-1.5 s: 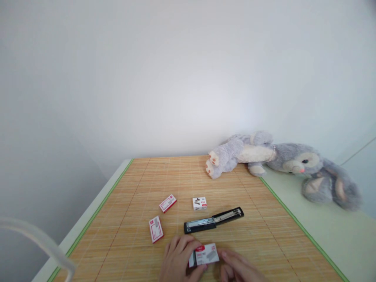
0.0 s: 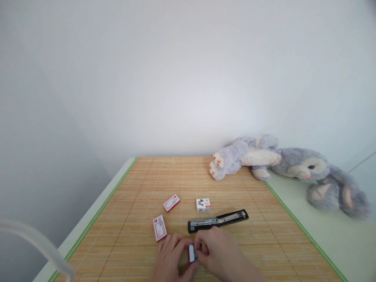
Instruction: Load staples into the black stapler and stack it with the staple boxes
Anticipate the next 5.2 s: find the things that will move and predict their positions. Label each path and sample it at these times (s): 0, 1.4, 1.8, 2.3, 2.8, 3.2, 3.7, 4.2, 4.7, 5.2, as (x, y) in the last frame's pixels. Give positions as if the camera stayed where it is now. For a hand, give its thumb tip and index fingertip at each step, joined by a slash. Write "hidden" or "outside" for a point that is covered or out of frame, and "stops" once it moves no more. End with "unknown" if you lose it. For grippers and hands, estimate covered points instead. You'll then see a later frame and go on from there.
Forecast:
black stapler: (216, 222) (214, 223) (219, 223) (199, 223) (206, 223) (216, 224) (218, 210) (212, 213) (205, 216) (200, 221)
white and grey staple box with red logo: (194, 253) (205, 250) (205, 250) (205, 250) (189, 251) (168, 233) (170, 225) (179, 238) stops
pink-bordered staple box: (160, 228) (160, 228) (160, 228) (160, 228) (160, 228) hidden hidden hidden hidden (166, 237)
pink-bordered staple box: (172, 203) (172, 203) (172, 203) (172, 203) (172, 203) (172, 203) (174, 203) (173, 210) stops
small white box with a black picture: (203, 204) (203, 204) (203, 204) (203, 204) (203, 204) (203, 204) (204, 204) (182, 216) stops
left hand: (193, 264)/(195, 247) (203, 269)/(199, 230) (205, 263)/(198, 228) (206, 258)/(199, 234) (186, 252)/(184, 239) (172, 229)/(164, 217) (172, 224)/(172, 206) (179, 237)/(175, 216) (181, 233)/(174, 216) (165, 251)/(165, 219)
right hand: (202, 250)/(197, 252) (231, 235)/(226, 215) (241, 219)/(237, 213) (200, 229)/(196, 222) (207, 230)/(204, 222) (218, 228)/(215, 224) (215, 209)/(208, 198) (190, 213)/(177, 208) (203, 217)/(211, 218) (207, 245)/(202, 233)

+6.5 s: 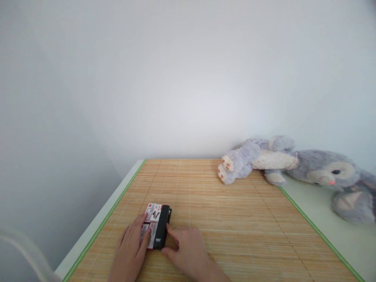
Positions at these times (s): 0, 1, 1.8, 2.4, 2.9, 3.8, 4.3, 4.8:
left hand: (148, 232)/(147, 216) (146, 231)/(146, 214) (210, 250)/(205, 221) (213, 248)/(204, 220) (211, 247)/(204, 221) stops
right hand: (164, 252)/(164, 230) (165, 254)/(165, 229) (225, 248)/(229, 223) stops

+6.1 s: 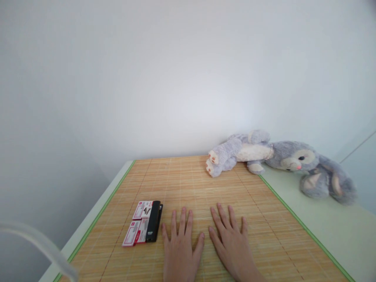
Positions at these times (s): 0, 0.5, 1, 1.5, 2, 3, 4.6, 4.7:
black stapler: (154, 221) (154, 221) (154, 221) (154, 221) (154, 221) (154, 221) (184, 208) (199, 210)

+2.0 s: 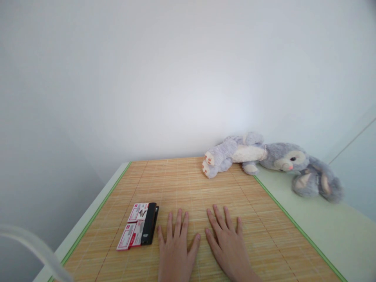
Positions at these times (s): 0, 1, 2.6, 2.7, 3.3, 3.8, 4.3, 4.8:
black stapler: (150, 223) (150, 223) (180, 209) (195, 211) (199, 211) (208, 211) stops
white and grey staple box with red logo: (137, 233) (137, 233) (137, 233) (137, 233) (137, 233) (137, 233) (171, 236) (208, 239)

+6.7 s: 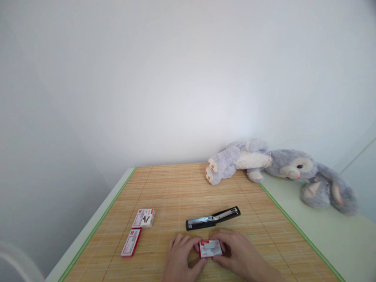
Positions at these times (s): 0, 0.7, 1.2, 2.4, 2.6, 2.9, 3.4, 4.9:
black stapler: (213, 219) (213, 219) (215, 229) (219, 228) (215, 229) (205, 228) (215, 220) (211, 232)
left hand: (204, 260)/(206, 243) (191, 231)/(190, 217) (198, 240)/(199, 228) (197, 237)/(197, 227) (197, 238)/(198, 228) (196, 240)/(198, 228) (190, 241)/(200, 225) unknown
right hand: (220, 260)/(214, 251) (211, 243)/(209, 245) (207, 231)/(205, 233) (243, 227)/(240, 221) (227, 223)/(229, 219) (206, 231)/(207, 223) (213, 223)/(216, 218) (219, 230)/(214, 226)

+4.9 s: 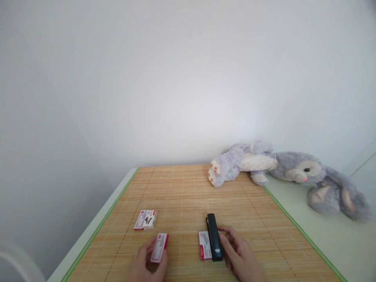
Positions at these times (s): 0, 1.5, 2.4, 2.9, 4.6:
black stapler: (214, 237) (213, 237) (213, 236) (213, 235) (269, 228)
pink-bordered staple box: (141, 219) (140, 222) (205, 242) (204, 243) (266, 236)
small white box with a black picture: (150, 219) (150, 219) (150, 219) (155, 219) (251, 217)
right hand: (222, 234)/(217, 230) (218, 238)/(214, 233) (219, 238)/(214, 242) (215, 253)/(222, 219) (267, 252)/(263, 218)

